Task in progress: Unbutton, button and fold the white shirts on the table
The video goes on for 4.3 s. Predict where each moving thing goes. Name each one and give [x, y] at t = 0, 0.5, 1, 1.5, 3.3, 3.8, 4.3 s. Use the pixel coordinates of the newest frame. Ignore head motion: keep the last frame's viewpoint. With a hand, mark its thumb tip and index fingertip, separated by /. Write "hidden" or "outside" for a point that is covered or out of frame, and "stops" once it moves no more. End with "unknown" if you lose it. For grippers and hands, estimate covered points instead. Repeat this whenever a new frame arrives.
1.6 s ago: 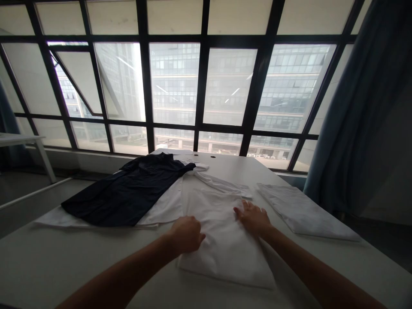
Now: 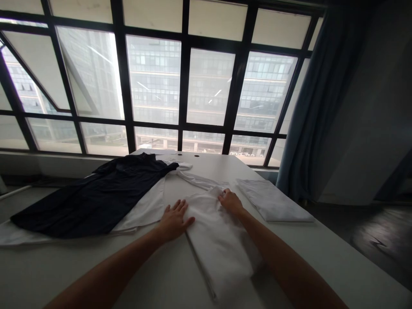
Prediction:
folded white shirt: [219, 236] [229, 225] [268, 184] hidden [281, 204] stops
navy short-sleeved shirt: [102, 197] [102, 197] [102, 197] [102, 197] [159, 235] [170, 224] [194, 227]
left hand: [194, 218]/[189, 205] [190, 214]/[183, 205] [190, 216]/[184, 206] [189, 215]/[184, 206] [143, 185]/[141, 185] unknown
right hand: [219, 197]/[224, 193] [231, 187]/[235, 189] [261, 152]/[267, 153] unknown

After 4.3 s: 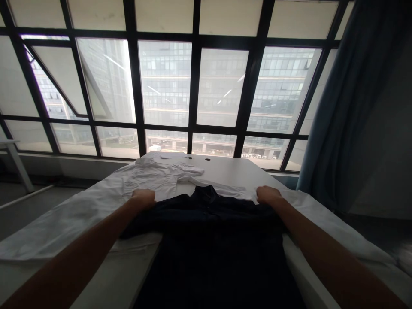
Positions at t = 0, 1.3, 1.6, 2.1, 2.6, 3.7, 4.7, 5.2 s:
navy short-sleeved shirt: [209, 245] [208, 241] [211, 229] [209, 222] [211, 222] [212, 230] [210, 218] [212, 226]
left hand: [162, 202]/[157, 202] [192, 206]/[186, 198] [186, 190]/[185, 193] [160, 190]/[157, 192] [158, 177]/[156, 177] [202, 235]/[205, 221] [188, 217]/[195, 216] [155, 245]/[166, 243]
right hand: [249, 200]/[250, 200] [219, 209]/[224, 201] [230, 194]/[230, 193] [249, 189]/[250, 187] [229, 194]/[231, 190] [215, 225]/[218, 212] [225, 216]/[226, 207] [246, 225]/[245, 216]

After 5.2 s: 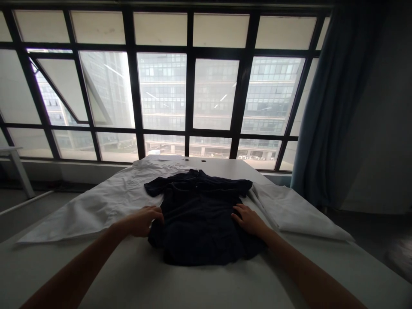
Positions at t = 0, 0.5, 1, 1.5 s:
navy short-sleeved shirt: [203, 215] [208, 230] [206, 235] [204, 238]
left hand: [154, 229]/[163, 228] [154, 269]/[157, 263] [172, 222]/[169, 217] [158, 225]/[161, 223]
right hand: [233, 214]/[233, 208] [267, 237]/[262, 235] [249, 223]/[251, 219] [263, 237]/[258, 238]

